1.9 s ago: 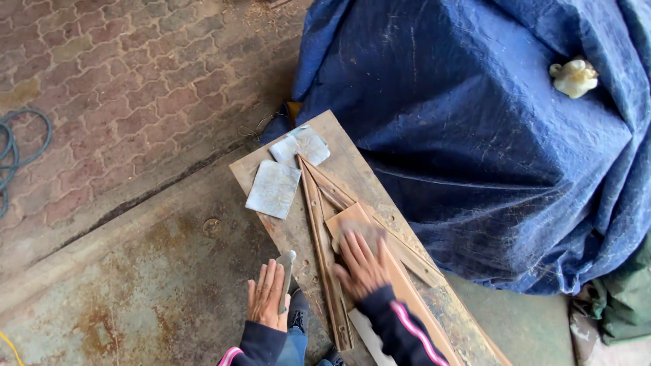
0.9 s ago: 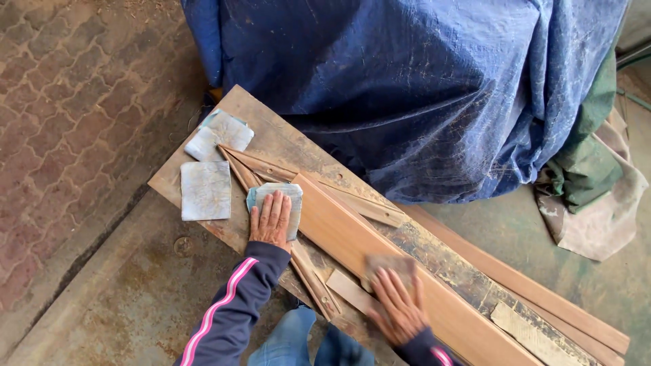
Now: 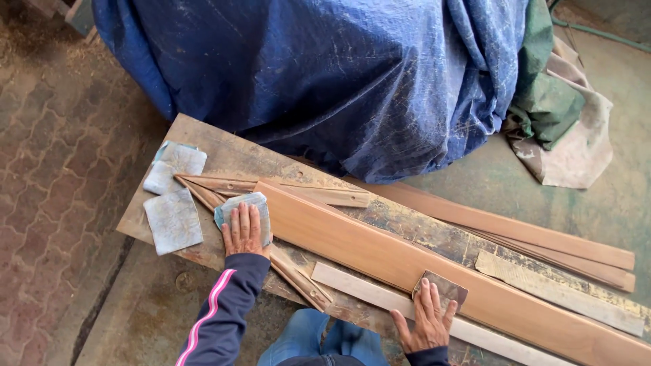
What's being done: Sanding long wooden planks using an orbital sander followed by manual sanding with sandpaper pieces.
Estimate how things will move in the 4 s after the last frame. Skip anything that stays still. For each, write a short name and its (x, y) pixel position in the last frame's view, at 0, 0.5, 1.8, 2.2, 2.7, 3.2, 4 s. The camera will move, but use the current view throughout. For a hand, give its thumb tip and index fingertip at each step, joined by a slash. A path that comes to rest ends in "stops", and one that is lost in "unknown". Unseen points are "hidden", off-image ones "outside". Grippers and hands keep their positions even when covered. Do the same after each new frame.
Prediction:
brown sandpaper pad: (439, 293) (443, 294) (364, 238) (334, 224) (362, 233) (361, 230) (319, 205)
pale blue sandpaper pad: (244, 219) (243, 217) (231, 226) (240, 225) (248, 238) stops
left hand: (270, 236)/(252, 207) (269, 236)/(253, 208) (240, 251)/(245, 219) (270, 251)/(247, 216) (281, 240)/(246, 225) (286, 241)/(247, 225) (291, 241)/(248, 224)
right hand: (397, 313)/(419, 289) (417, 314)/(434, 287) (338, 249)/(354, 229) (319, 255)/(325, 224) (359, 264)/(348, 237) (359, 262)/(342, 236) (307, 229)/(298, 221)

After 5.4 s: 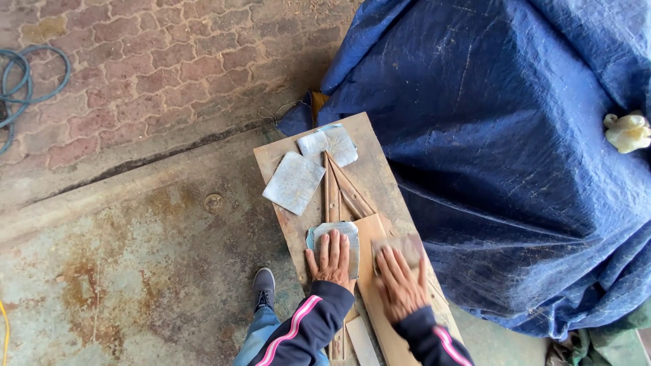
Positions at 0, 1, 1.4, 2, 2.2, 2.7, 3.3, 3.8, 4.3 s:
brown sandpaper pad: (398, 254) (405, 275) (427, 313) (445, 365) (407, 269) outside (410, 274) (406, 258) outside
pale blue sandpaper pad: (334, 248) (332, 247) (334, 245) (335, 245) (334, 246) (334, 245) (332, 245) (334, 245) (328, 228)
left hand: (354, 273)/(342, 238) (354, 277)/(342, 236) (355, 277)/(343, 236) (355, 275)/(344, 236) (353, 276)/(344, 237) (353, 274)/(343, 235) (351, 274)/(342, 237) (352, 271)/(344, 237) (334, 256)/(339, 223)
right hand: (379, 278)/(380, 250) (391, 305)/(389, 277) (406, 339)/(409, 313) outside/(426, 357) (387, 292)/(390, 267) outside/(424, 354) (387, 300)/(394, 273) (381, 282)/(389, 257) outside

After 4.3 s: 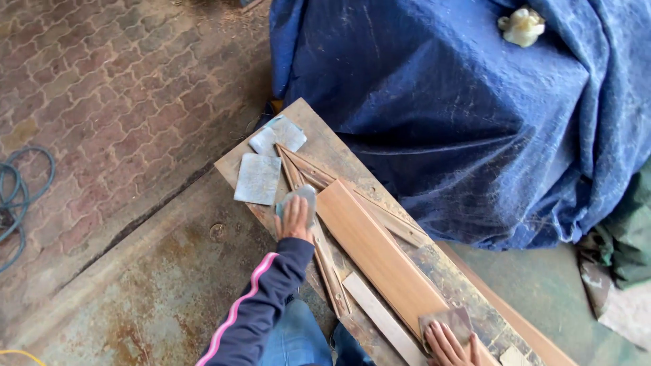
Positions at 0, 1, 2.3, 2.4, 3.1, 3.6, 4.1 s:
brown sandpaper pad: (447, 329) (387, 262) (455, 348) outside (471, 353) (444, 322) (412, 262)
pale blue sandpaper pad: (298, 205) (312, 186) (310, 185) (311, 185) (309, 186) (312, 196) (318, 216)
left hand: (313, 228)/(305, 198) (317, 218)/(321, 184) (313, 214)/(319, 184) (314, 215)/(320, 184) (314, 215)/(319, 184) (315, 227)/(321, 195) (334, 240)/(327, 212)
right hand: (424, 346)/(426, 321) (359, 286)/(373, 263) (427, 336)/(444, 330) (447, 355)/(465, 355) (437, 323)/(456, 322) (408, 328)/(432, 311) (396, 299)/(401, 270)

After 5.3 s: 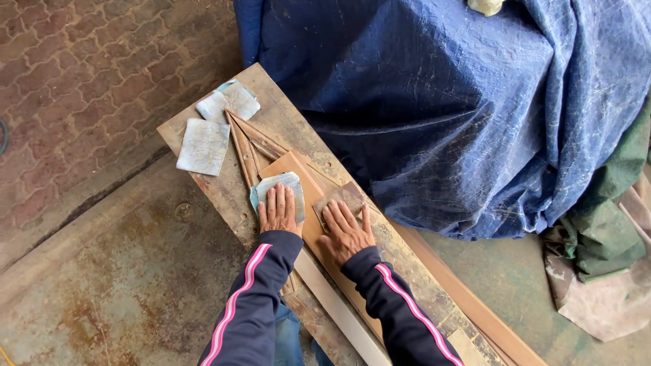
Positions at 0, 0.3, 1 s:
brown sandpaper pad: (341, 205) (415, 304) (407, 307)
right hand: (323, 239)/(328, 209) (395, 330)/(400, 297) (388, 343)/(393, 308)

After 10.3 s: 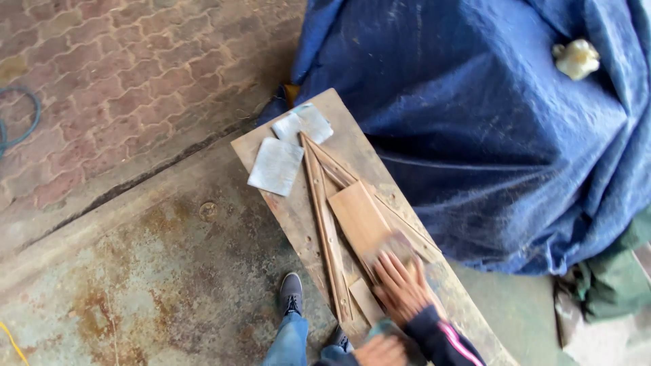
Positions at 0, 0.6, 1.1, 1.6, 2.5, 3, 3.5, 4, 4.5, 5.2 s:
brown sandpaper pad: (391, 254) (404, 257) (421, 303) (451, 356) (403, 233) (393, 233) (429, 291) (454, 321) (434, 288) (442, 306)
pale blue sandpaper pad: (390, 339) (363, 201) (359, 202) (360, 197) (353, 192) (351, 193) (352, 190) (347, 195) stops
left hand: (389, 361)/(396, 355) (359, 219)/(373, 199) (357, 222)/(372, 203) (337, 209)/(372, 204) (333, 203)/(364, 199) (335, 204)/(363, 197) (341, 214)/(362, 193) (345, 218)/(359, 193) (347, 218)/(361, 192) (350, 216)/(364, 193)
right hand: (378, 292)/(378, 264) (379, 295)/(393, 266) (381, 319)/(410, 299) (420, 336)/(442, 341) (380, 237)/(401, 233) (363, 234)/(387, 231) (390, 313)/(415, 290) (422, 353)/(439, 320) (406, 325)/(421, 290) (414, 342)/(429, 308)

